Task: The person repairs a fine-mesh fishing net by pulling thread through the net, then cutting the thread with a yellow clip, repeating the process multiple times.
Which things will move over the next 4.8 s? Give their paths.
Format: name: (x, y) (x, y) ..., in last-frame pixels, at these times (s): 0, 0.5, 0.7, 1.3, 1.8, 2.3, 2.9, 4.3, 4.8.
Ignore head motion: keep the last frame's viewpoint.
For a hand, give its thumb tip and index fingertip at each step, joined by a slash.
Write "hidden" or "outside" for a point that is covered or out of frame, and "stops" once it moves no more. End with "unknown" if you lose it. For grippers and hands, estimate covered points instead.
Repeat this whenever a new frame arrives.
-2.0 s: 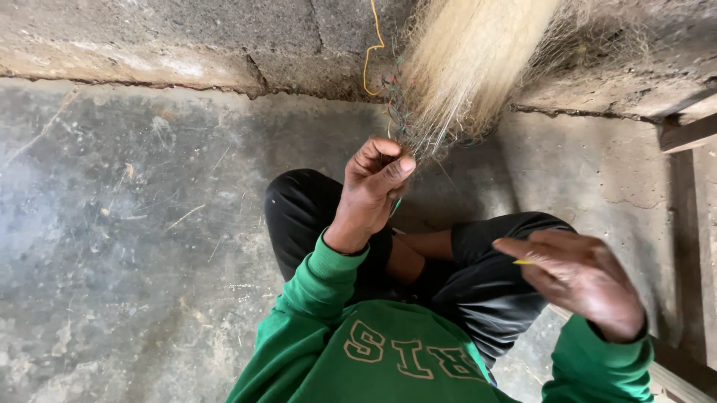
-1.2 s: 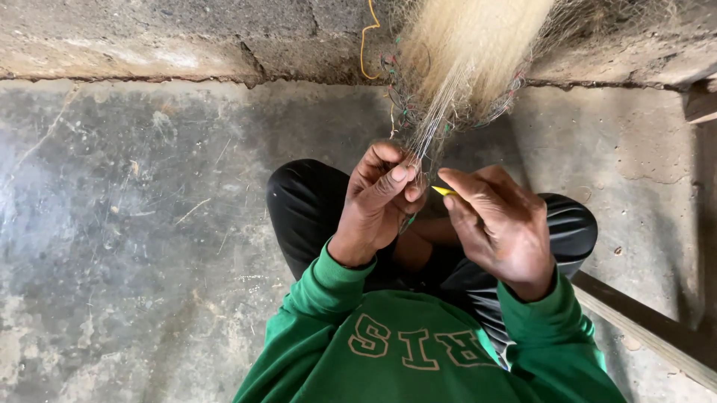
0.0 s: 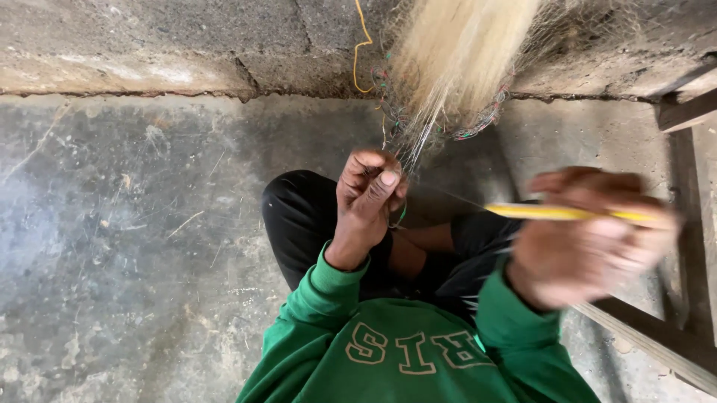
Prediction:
yellow netting needle: (566, 213) (539, 219) (545, 278) (445, 170) (464, 173) hidden hidden (616, 82) (645, 89)
left hand: (391, 176)/(380, 166) (398, 180)/(379, 162) (428, 185)/(397, 161) (388, 188)/(385, 157) (394, 175)/(391, 152) (396, 173)/(402, 148) (392, 164)/(414, 150) (417, 178)/(397, 150) (431, 179)/(410, 152)
right hand: (605, 212)/(606, 203) (524, 229)/(520, 221) (520, 312)/(500, 276) (413, 184)/(414, 167) (429, 178)/(430, 178) (464, 191)/(438, 174) (434, 169)/(412, 152) (541, 69)/(582, 81) (552, 72)/(602, 109)

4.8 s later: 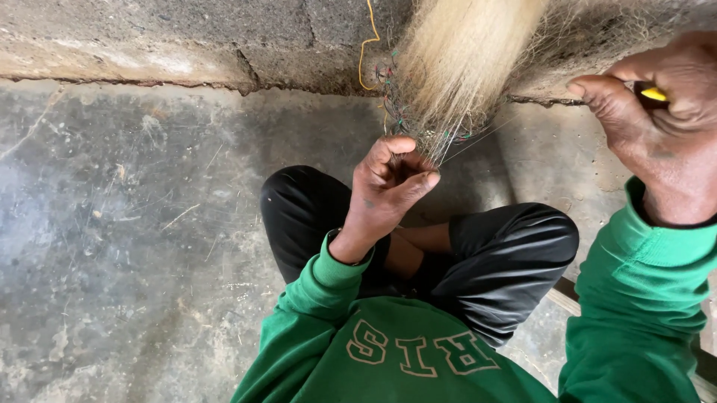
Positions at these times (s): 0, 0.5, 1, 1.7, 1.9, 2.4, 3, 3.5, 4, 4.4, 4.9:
yellow netting needle: (654, 95) (632, 286) (451, 173) (439, 177) (426, 183) (536, 210) (542, 258) (601, 236) (476, 156) (469, 166) (566, 198)
pale fine-mesh fishing net: (457, 67) (461, 66) (463, 61) (461, 64) (461, 65) (459, 64) (458, 68) (464, 63) (471, 59) (467, 61) (462, 61)
left hand: (435, 178)/(415, 150) (438, 172)/(413, 145) (383, 185)/(408, 141) (381, 151)/(426, 146) (383, 146)/(427, 149) (416, 170)/(413, 156) (427, 178)/(410, 154) (426, 182)/(409, 156) (424, 188)/(417, 162) (436, 193)/(428, 172) (424, 184)/(403, 174)
right hand: (562, 75)/(611, 114) (551, 270)/(588, 283) (456, 181)/(439, 166) (428, 178)/(437, 168) (428, 173)/(421, 170) (525, 217)/(525, 203) (498, 250)/(492, 245) (562, 240)/(540, 211) (475, 157)/(483, 155) (458, 170)/(469, 153) (556, 202)/(542, 193)

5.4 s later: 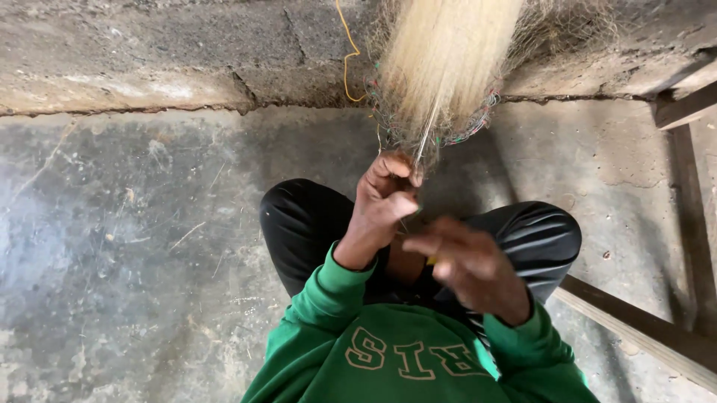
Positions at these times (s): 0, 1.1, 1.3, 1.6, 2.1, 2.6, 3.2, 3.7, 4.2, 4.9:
yellow netting needle: (432, 260) (414, 183) (449, 240) (494, 204) (438, 237) (429, 246) (426, 277) hidden hidden (619, 202)
left hand: (418, 196)/(407, 178) (386, 169)/(417, 182) (398, 164)/(413, 168) (396, 173)/(384, 161) (407, 175)/(393, 166) (411, 179)/(391, 169) (393, 177)/(394, 167) (372, 154)/(407, 164) (377, 158)/(414, 169) (407, 161)/(402, 158)
right hand: (434, 265)/(408, 236) (413, 179)/(415, 169) (440, 222)/(444, 220) (481, 202)/(484, 184) (422, 223)/(416, 209) (414, 233)/(403, 219) (425, 283)/(414, 244) (451, 178)/(423, 145) (437, 168)/(412, 138) (687, 206)/(664, 192)

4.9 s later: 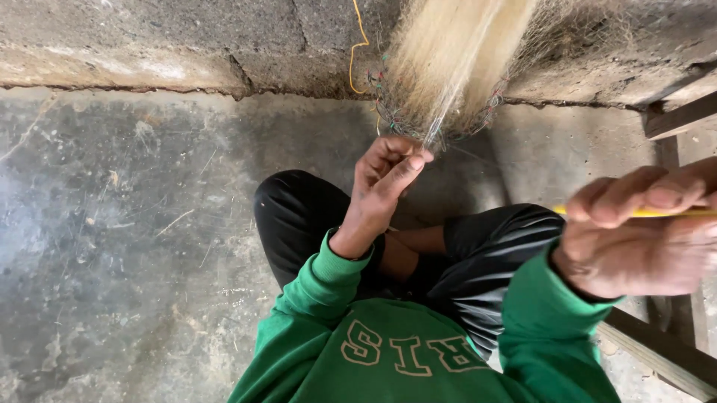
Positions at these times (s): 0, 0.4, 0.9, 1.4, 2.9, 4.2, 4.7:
yellow netting needle: (639, 212) (585, 156) (547, 213) (472, 238) (465, 168) (487, 181) (511, 184)
pale fine-mesh fishing net: (453, 67) (451, 66) (453, 68) (452, 75) (457, 68) (473, 103) (477, 100)
left hand: (418, 159)/(413, 156) (412, 163)/(394, 157) (409, 158)/(389, 160) (402, 163)/(388, 153) (378, 162)/(368, 150) (420, 191)/(400, 184) (438, 193)/(419, 184)
right hand: (708, 219)/(689, 204) (546, 158)/(568, 139) (546, 199)/(520, 188) (470, 231)/(455, 226) (426, 162)/(428, 166) (451, 182)/(447, 176) (472, 180)/(470, 176)

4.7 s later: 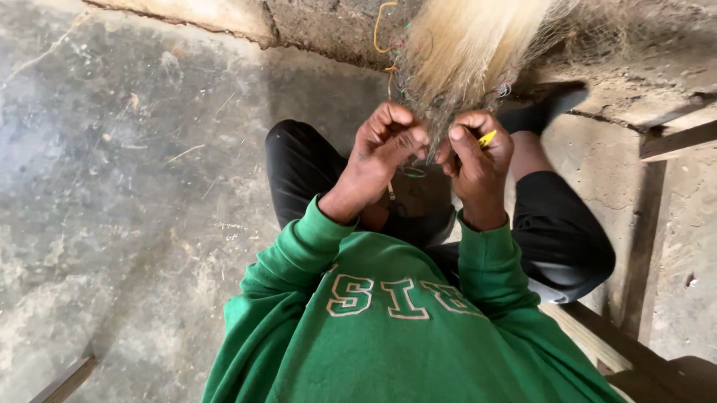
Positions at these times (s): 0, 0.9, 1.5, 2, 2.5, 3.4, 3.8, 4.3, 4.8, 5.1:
yellow netting needle: (487, 139) (485, 143) (503, 149) (481, 148) (510, 149) (461, 153) (575, 156) (536, 172) (458, 203) (440, 170)
pale fine-mesh fishing net: (470, 56) (449, 51) (470, 49) (472, 55) (473, 53) (489, 53) (495, 51) stops
left hand: (423, 135)/(409, 125) (418, 141)/(401, 123) (436, 143)/(416, 129) (425, 144)/(403, 138) (427, 141)/(408, 135) (432, 146)/(415, 141) (423, 140)/(404, 141) (405, 141)/(390, 145) (404, 124)/(397, 139) (384, 104)/(406, 139)
right hand: (455, 129)/(454, 128) (451, 135)/(452, 132) (471, 137)/(471, 134) (450, 142)/(448, 139) (522, 147)/(488, 126) (453, 152)/(457, 144) (592, 161)/(567, 152) (509, 183)/(500, 178) (454, 214)/(437, 191) (447, 143)/(417, 126)

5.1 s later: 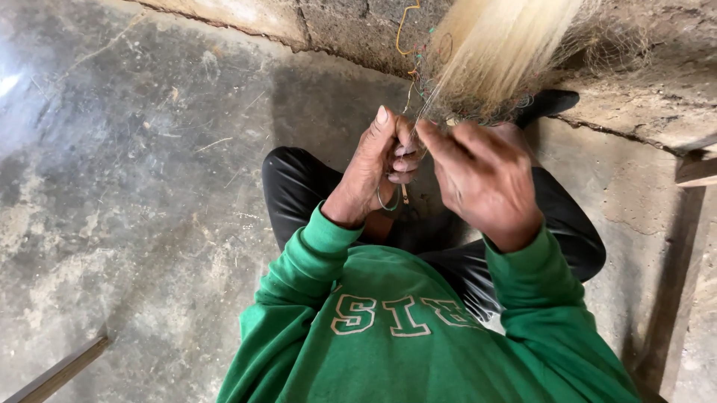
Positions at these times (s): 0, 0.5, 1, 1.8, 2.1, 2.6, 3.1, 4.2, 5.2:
yellow netting needle: (431, 171) (411, 125) (562, 135) (564, 74) (566, 68) (574, 154) (431, 157) (445, 189) (543, 191)
left hand: (386, 108)/(406, 142) (393, 108)/(419, 146) (410, 144)/(390, 148) (418, 156)/(391, 162) (418, 158)/(392, 164) (435, 152)/(402, 160) (377, 125)/(403, 152) (407, 126)/(417, 151) (408, 134)/(381, 140)
right hand: (440, 146)/(412, 128) (421, 127)/(409, 116) (544, 142)/(543, 125) (504, 66)/(555, 84) (512, 53)/(567, 81) (505, 136)/(534, 163) (429, 167)/(420, 152) (437, 201)/(442, 199) (494, 184)/(488, 176)

